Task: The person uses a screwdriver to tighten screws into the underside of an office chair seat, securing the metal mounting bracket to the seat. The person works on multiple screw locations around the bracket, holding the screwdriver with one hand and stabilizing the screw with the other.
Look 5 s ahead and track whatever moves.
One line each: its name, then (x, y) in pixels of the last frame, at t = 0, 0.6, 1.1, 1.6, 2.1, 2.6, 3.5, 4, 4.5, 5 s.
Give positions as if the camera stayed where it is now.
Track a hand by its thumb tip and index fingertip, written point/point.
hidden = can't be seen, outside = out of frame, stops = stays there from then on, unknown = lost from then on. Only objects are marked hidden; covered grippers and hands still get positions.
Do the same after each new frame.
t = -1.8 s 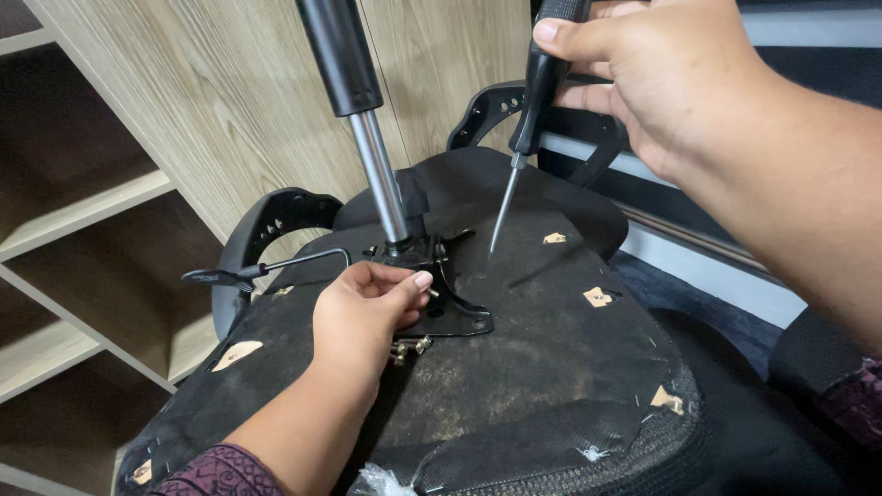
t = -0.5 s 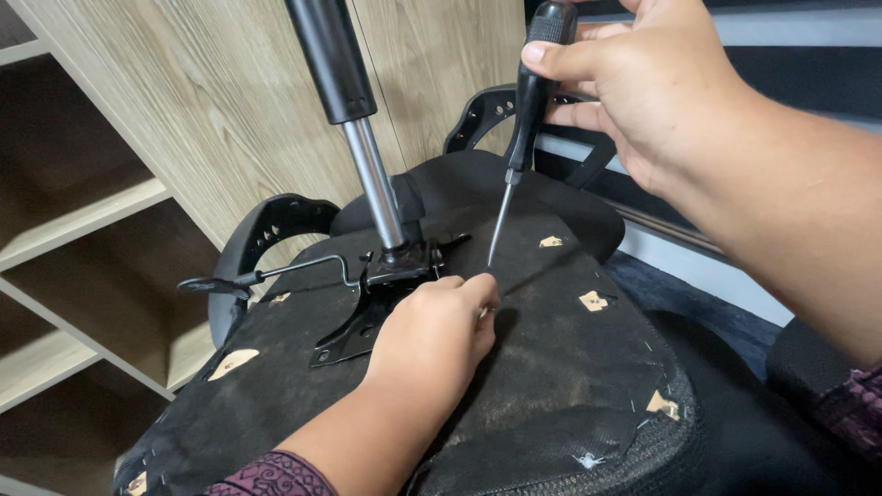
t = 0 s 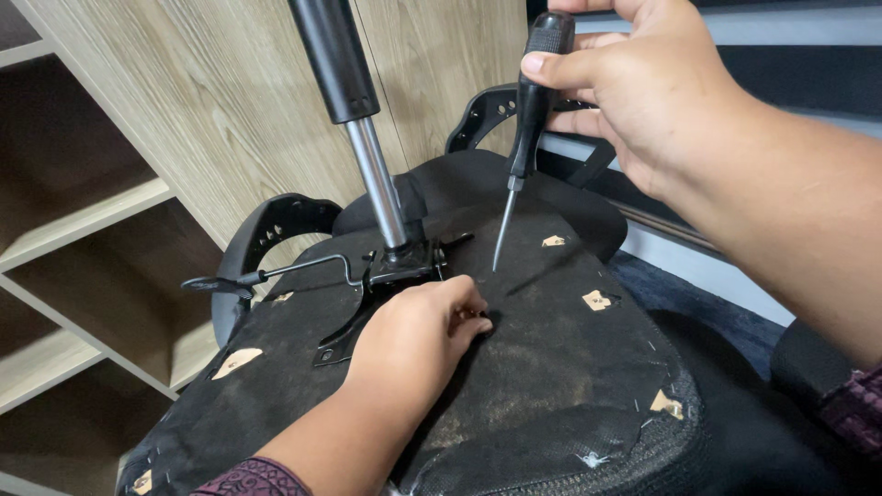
black-handled screwdriver: (524, 149) (492, 174) (482, 184) (481, 177) (493, 173) (502, 176) (470, 202) (481, 182) (486, 175) (476, 178)
left hand: (489, 328)/(474, 313) (479, 313)/(469, 315) (479, 311)/(472, 314) (479, 307)/(471, 311) (480, 309)/(476, 311) (480, 310)/(475, 315) (489, 313)/(475, 319) stops
right hand: (537, 66)/(554, 6) (499, 96)/(516, 36) (481, 111)/(493, 45) (479, 101)/(493, 35) (493, 97)/(506, 36) (505, 101)/(531, 43) (473, 102)/(464, 73) (492, 75)/(486, 48) (503, 66)/(496, 41) (470, 73)/(466, 41)

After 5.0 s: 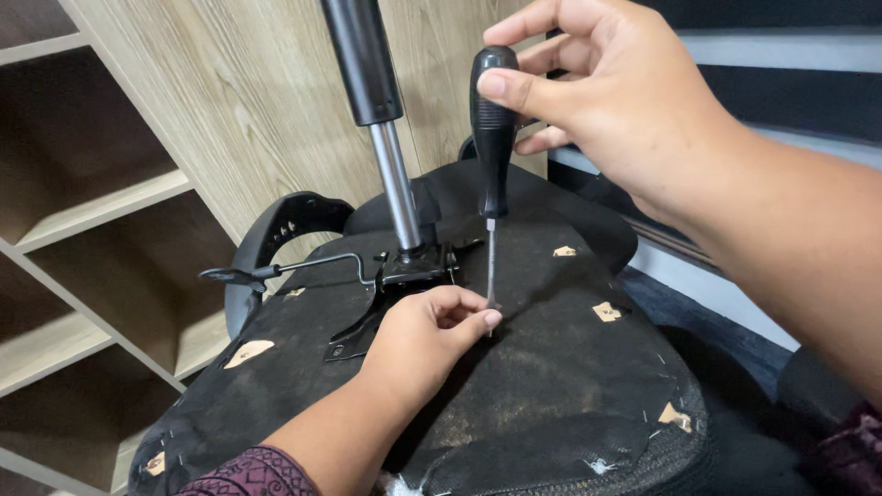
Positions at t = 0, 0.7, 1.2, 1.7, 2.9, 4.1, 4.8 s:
black-handled screwdriver: (493, 185) (489, 186) (490, 182) (476, 192) (472, 191) (487, 197) (496, 184)
left hand: (494, 320)/(489, 320) (514, 316)/(488, 326) (510, 311)/(486, 329) (504, 307)/(484, 318) stops
right hand: (495, 83)/(492, 51) (474, 90)/(484, 44) (492, 88)/(488, 48) (454, 109)/(463, 57) (448, 117)/(469, 53) (460, 165)/(458, 63) (469, 134)/(497, 33)

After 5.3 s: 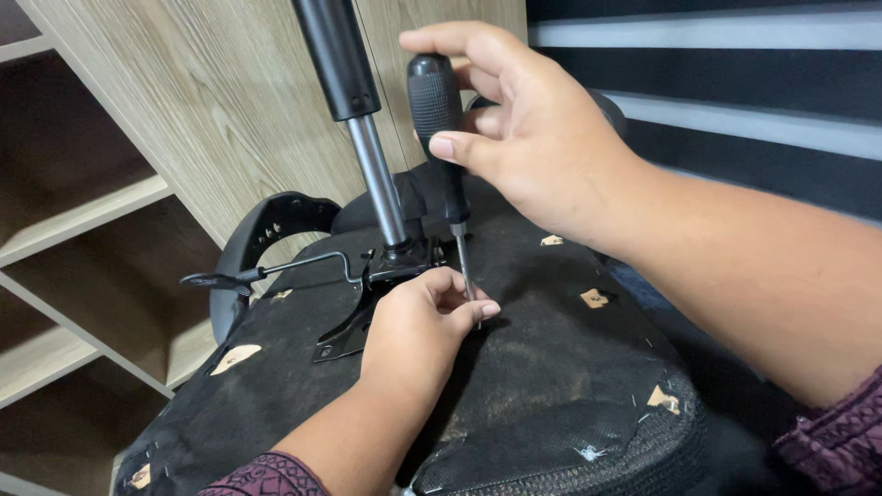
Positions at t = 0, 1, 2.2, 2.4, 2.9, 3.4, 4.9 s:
black-handled screwdriver: (452, 192) (443, 194) (472, 169) (478, 163) (487, 162) (527, 157) (510, 252)
small silver screw: (478, 321) (480, 319) (474, 310) (473, 310) (486, 329) (442, 295) (357, 268)
left hand: (495, 309)/(480, 309) (497, 300)/(472, 314) (485, 314)/(460, 314) (480, 317)/(461, 317) (482, 342)/(471, 327) (436, 299)/(438, 294) (357, 275)/(367, 264)
right hand: (440, 146)/(409, 49) (439, 151)/(387, 52) (468, 111)/(453, 13) (477, 110)/(464, 24) (483, 102)/(470, 1) (533, 105)/(555, 88) (501, 293)/(512, 293)

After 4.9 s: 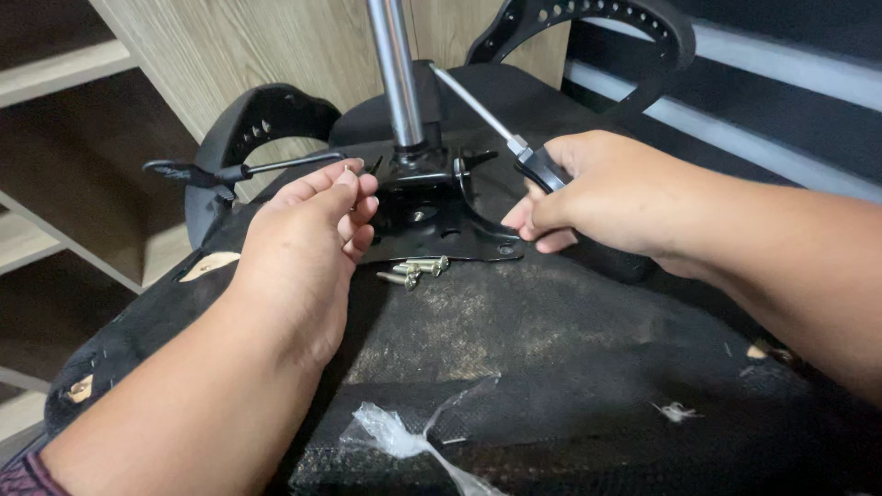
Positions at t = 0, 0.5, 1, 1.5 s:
small silver screw: (347, 169) (344, 179) (465, 231) (497, 259)
left hand: (348, 178)/(361, 168) (347, 183)/(357, 172) (477, 234)/(476, 211) (498, 243)/(505, 236)
right hand: (522, 217)/(537, 217) (535, 214)/(541, 213) (539, 216)/(537, 217) (537, 227)/(531, 225)

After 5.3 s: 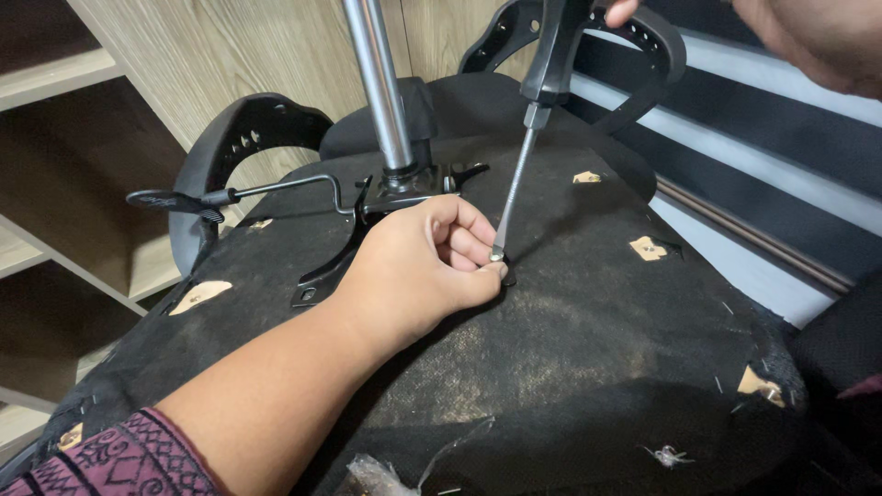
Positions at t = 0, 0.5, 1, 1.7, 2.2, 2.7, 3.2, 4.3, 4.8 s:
black-handled screwdriver: hidden (542, 73) (491, 58) (472, 52) (466, 69) (479, 53) (451, 57) (458, 54) (469, 87)
small silver screw: (498, 259) (505, 270) (481, 262) stops
left hand: (503, 278)/(492, 250) (520, 259)/(492, 258) (500, 247)/(477, 254) (490, 250)/(479, 252) (494, 254)/(480, 258) (482, 246)/(474, 253) (481, 245)/(478, 238) (495, 250)/(490, 243) (502, 259)/(491, 233)

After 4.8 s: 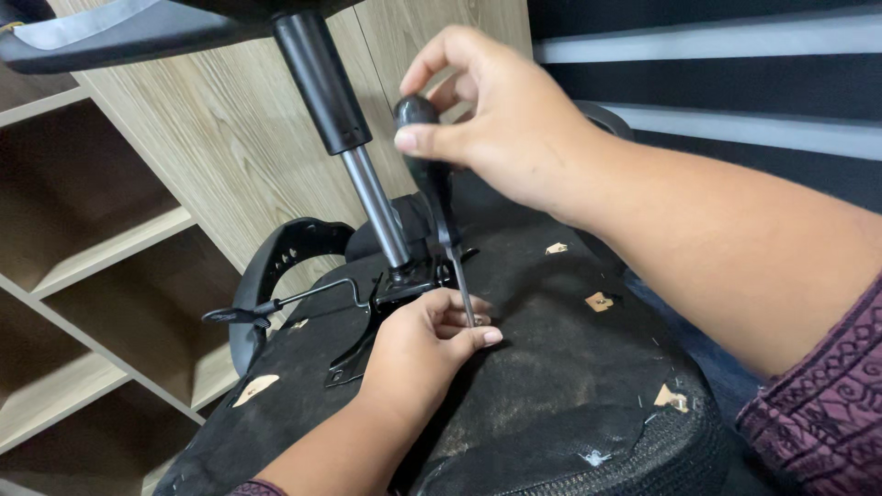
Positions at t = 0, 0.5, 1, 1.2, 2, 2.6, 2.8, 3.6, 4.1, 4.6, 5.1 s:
black-handled screwdriver: (444, 216) (454, 185) (473, 168) (472, 166) (456, 190) (457, 192) (452, 197) (454, 197) (447, 195) (442, 206) (455, 193)
left hand: (497, 335)/(487, 313) (483, 324)/(477, 324) (483, 328)/(479, 321) (487, 326)/(476, 332) (481, 326)/(469, 330) (481, 325)/(472, 324) (484, 321)/(459, 317) (481, 326)/(475, 329) stops
right hand: (403, 145)/(410, 94) (424, 96)/(442, 43) (445, 73)/(464, 27) (450, 72)/(469, 29) (434, 96)/(447, 47) (425, 116)/(432, 61) (423, 114)/(430, 64) (415, 131)/(439, 58) (430, 128)/(411, 62) (413, 147)/(410, 74) (431, 128)/(428, 60)

